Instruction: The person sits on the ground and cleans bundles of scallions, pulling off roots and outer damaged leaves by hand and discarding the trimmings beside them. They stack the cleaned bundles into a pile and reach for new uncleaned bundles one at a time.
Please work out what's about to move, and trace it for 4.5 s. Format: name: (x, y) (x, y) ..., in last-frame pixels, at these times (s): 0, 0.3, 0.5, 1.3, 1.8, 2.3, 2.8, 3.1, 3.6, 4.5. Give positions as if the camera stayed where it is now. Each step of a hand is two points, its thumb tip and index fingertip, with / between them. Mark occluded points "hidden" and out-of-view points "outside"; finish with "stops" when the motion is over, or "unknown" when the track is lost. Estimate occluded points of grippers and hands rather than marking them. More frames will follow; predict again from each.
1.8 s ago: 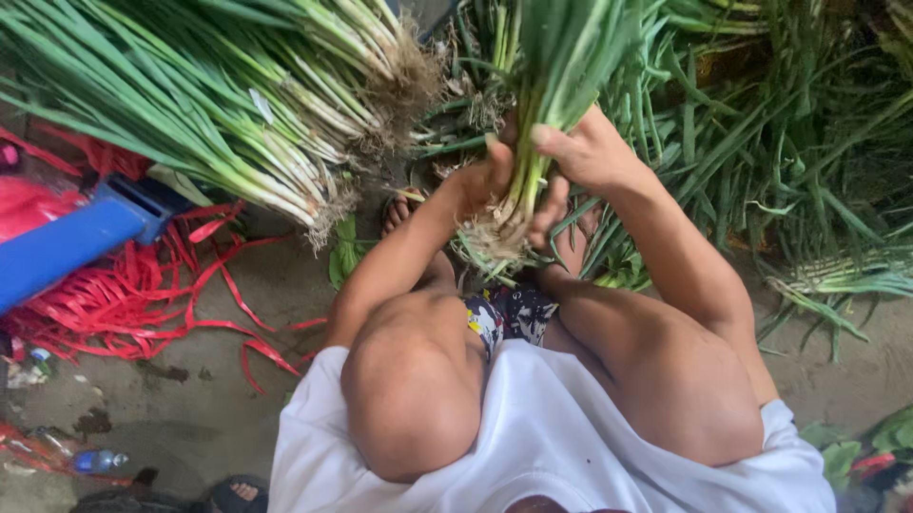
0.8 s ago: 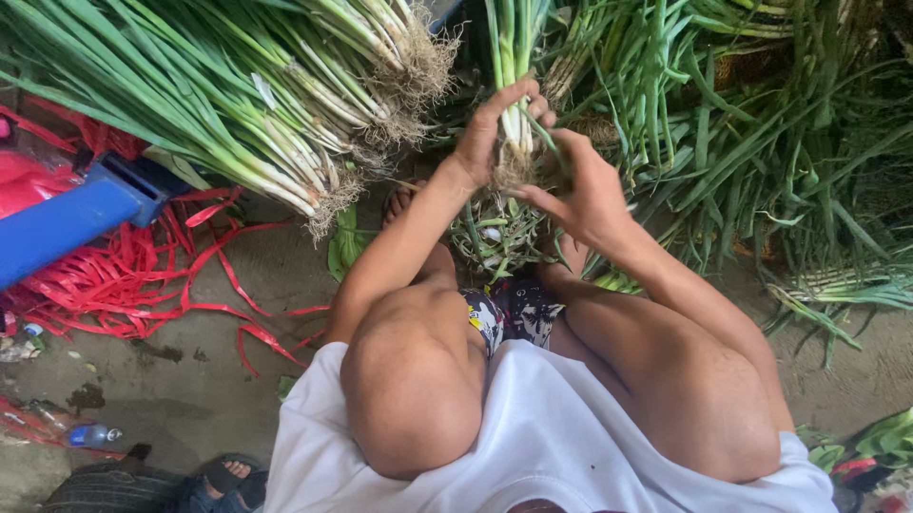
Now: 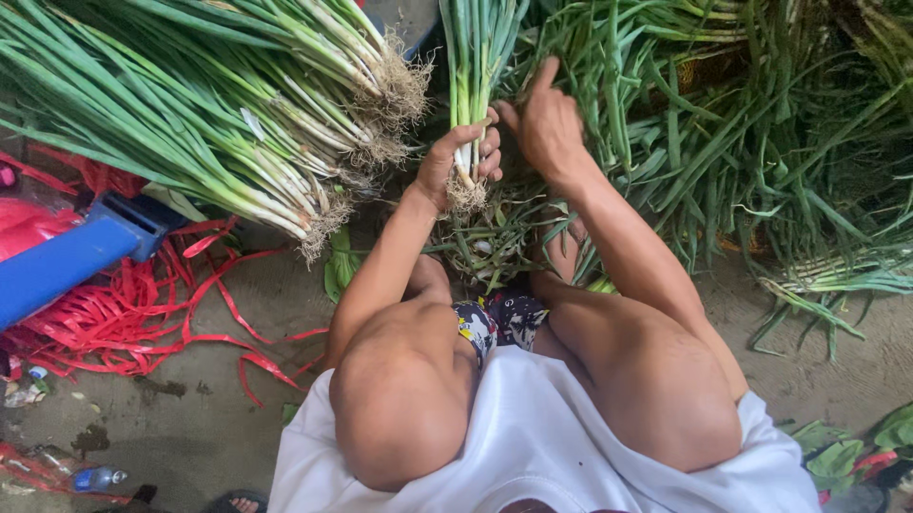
bunch of scallions: (472, 83) (468, 79) (472, 62) (542, 58) (534, 66) (526, 70) (534, 70) (521, 67) (516, 60) (521, 81)
left hand: (475, 124)/(494, 118) (470, 108)/(490, 104) (472, 107)/(491, 99) (540, 133)/(547, 105) (536, 143)/(531, 97) (524, 132)/(521, 100) (527, 116)/(528, 90) (520, 119)/(524, 95) (508, 124)/(509, 95) (506, 150)/(521, 124)
right hand: (505, 96)/(554, 59) (533, 80)/(575, 53) (510, 68)/(555, 9) (574, 90)/(566, 75) (558, 104)/(586, 57) (544, 117)/(542, 107) (582, 84)/(578, 109) (559, 125)/(578, 83) (520, 158)/(523, 127) (537, 155)/(529, 125)

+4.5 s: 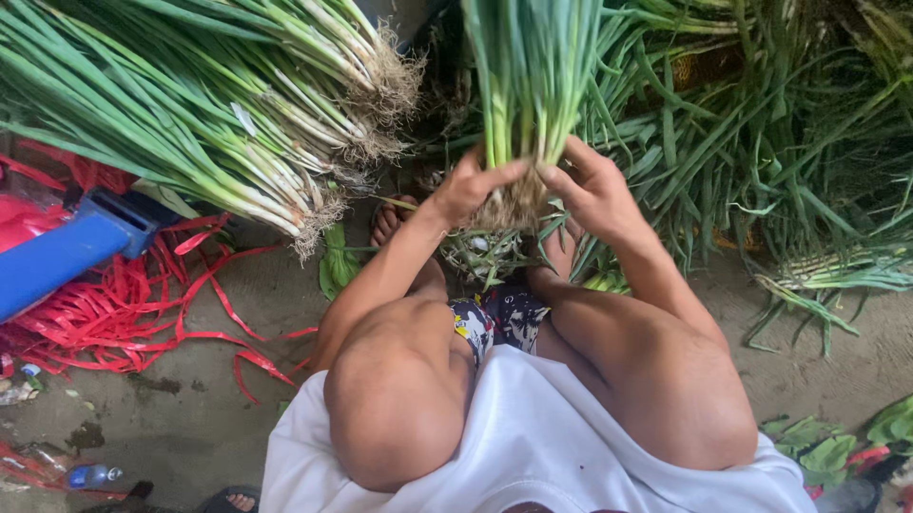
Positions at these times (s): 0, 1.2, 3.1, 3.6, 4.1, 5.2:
bunch of scallions: (528, 100) outside hidden hidden hidden hidden
bunch of scallions: hidden hidden hidden hidden (593, 74) (543, 88)
left hand: (514, 166)/(528, 142) (313, 131)/(287, 107) (289, 112)/(303, 69) (275, 121)/(294, 81) (258, 152)/(254, 108) (515, 118)/(542, 124)
right hand: (544, 171)/(536, 142) (541, 27)/outside unknown

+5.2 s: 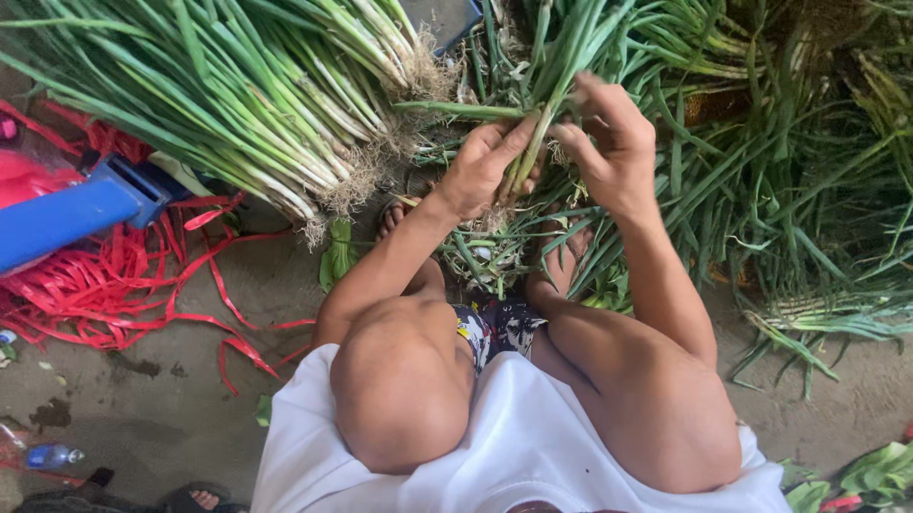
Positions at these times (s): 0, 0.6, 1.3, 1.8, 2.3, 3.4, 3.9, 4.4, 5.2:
bunch of scallions: (549, 100) (523, 82) (534, 99) (566, 106) (534, 114) (450, 108) (434, 84) (522, 66) (523, 121)
bunch of yellowed scallions: (699, 46) (699, 46) (699, 46) (699, 46) (699, 46) (678, 70) hidden hidden (590, 77)
left hand: (522, 125)/(547, 134) (527, 119)/(530, 105) (526, 166)/(534, 152) (552, 129)/(578, 120) (548, 130)/(570, 124) (488, 140)/(485, 113) (470, 121)/(488, 115) (552, 91)/(581, 76) (530, 162)/(539, 147)
right hand: (569, 121)/(579, 90) (563, 190)/(545, 164) (540, 154)/(545, 137) (574, 130)/(583, 125) (563, 145)/(570, 147) (716, 114)/(743, 63) unknown

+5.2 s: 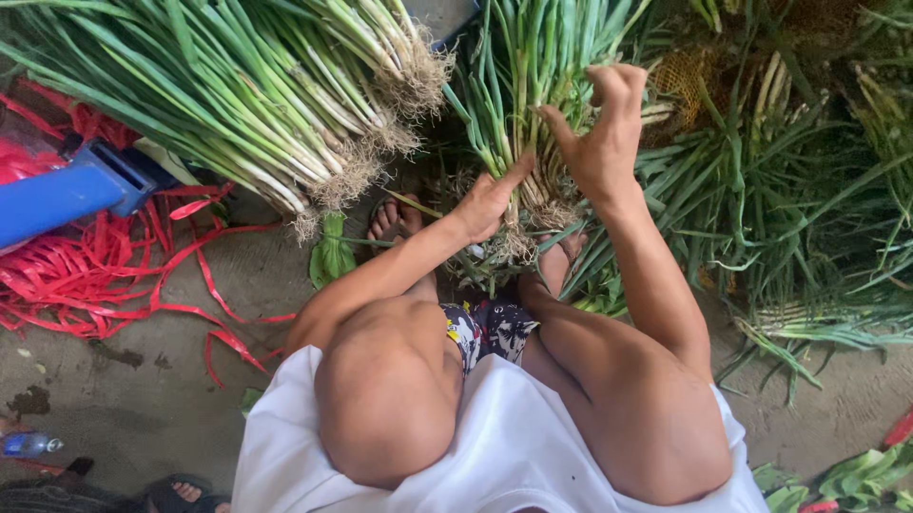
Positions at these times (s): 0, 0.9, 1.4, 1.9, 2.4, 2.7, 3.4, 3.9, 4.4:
bunch of scallions: (521, 121) (528, 118) (521, 132) (486, 98) (527, 122) (523, 118) (532, 99) (528, 90) (533, 88)
bunch of yellowed scallions: (585, 78) (585, 78) (616, 124) (700, 137) (665, 143) stops
left hand: (525, 163)/(536, 148) (523, 159)/(533, 148) (534, 172)/(538, 154) (503, 144)/(512, 133) (514, 165)/(525, 152) (516, 195)/(526, 184) (508, 178)/(516, 169) (517, 168)/(520, 153) (519, 161)/(525, 150)
right hand: (548, 108)/(588, 72) (580, 162)/(583, 144) (571, 149)/(563, 151) (669, 146)/(662, 150) (548, 158)/(546, 146) (552, 150)/(549, 140) (532, 160)/(522, 157) (535, 161)/(533, 155) (542, 162)/(543, 166)

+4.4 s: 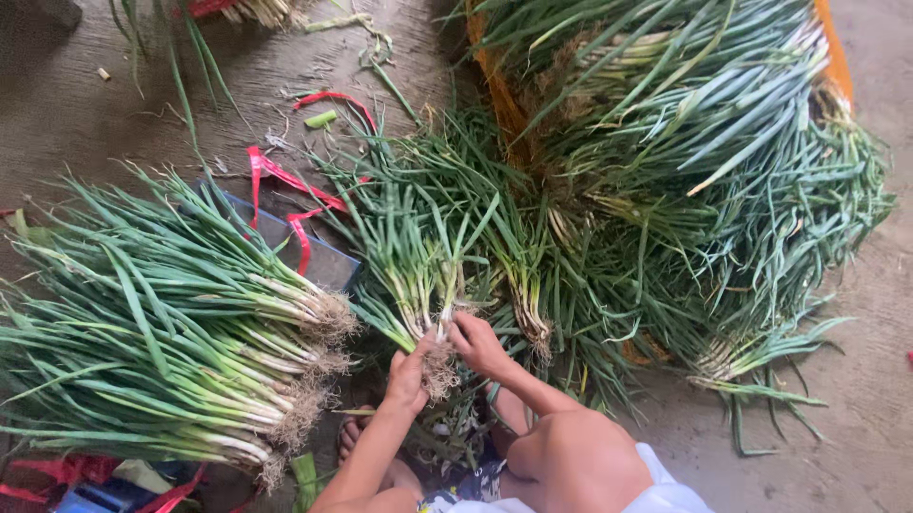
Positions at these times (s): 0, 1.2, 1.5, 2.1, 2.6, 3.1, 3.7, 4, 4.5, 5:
bunch of scallions: (417, 285) (401, 276) (407, 282) (402, 297) (411, 302) (416, 308) (415, 304) (413, 305) (428, 302) (423, 296)
left hand: (431, 335)/(435, 326) (419, 329)/(428, 325) (418, 331)/(427, 324) (421, 334)/(430, 326) (430, 340)/(436, 330) (440, 353)/(440, 341) (433, 344)/(438, 333) (443, 347)/(435, 326) (465, 364)/(450, 335) (459, 341)/(461, 321)
right hand: (448, 328)/(453, 330) (449, 202)/(431, 203) (436, 291)/(430, 287) (429, 301)/(440, 282) (432, 321)/(434, 323) (443, 330)/(439, 325) (479, 255)/(476, 266) (446, 324)/(453, 321) (448, 326)/(447, 308) (485, 292)/(484, 308)

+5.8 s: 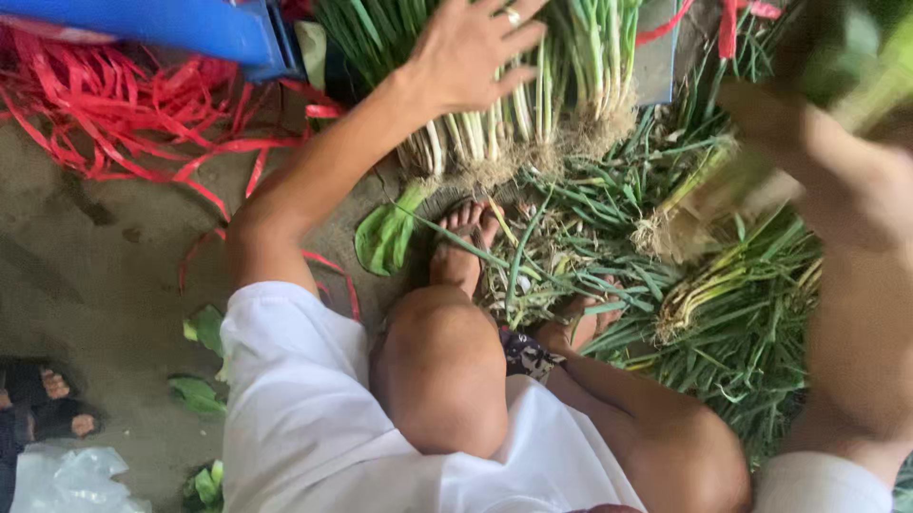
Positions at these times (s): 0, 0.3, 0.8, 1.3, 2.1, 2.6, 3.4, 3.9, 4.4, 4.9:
bunch of scallions: (799, 143) (519, 40) (533, 109) stops
bunch of thick scallions: (696, 185) (696, 185) (696, 185) (694, 218) (657, 211) (633, 223) (627, 220) (633, 214) (637, 225) (620, 227)
left hand: (538, 76)/(528, 40) (484, 45)/(473, 28) (510, 59)/(506, 9) (593, 229)/(607, 205) (661, 226)/(658, 217) (648, 221)/(640, 193) (620, 204)/(649, 218) (639, 197)/(668, 207) (627, 195)/(657, 217) (608, 216)/(644, 229)
right hand: (740, 128)/(819, 15) (508, 91)/(544, 16) (517, 223)/(542, 174) (629, 241)/(697, 237) (628, 279)/(678, 250) (597, 339)/(599, 337) (629, 255)/(634, 253) (626, 423)/(629, 398) (640, 265)/(652, 243) (622, 264)/(622, 260)

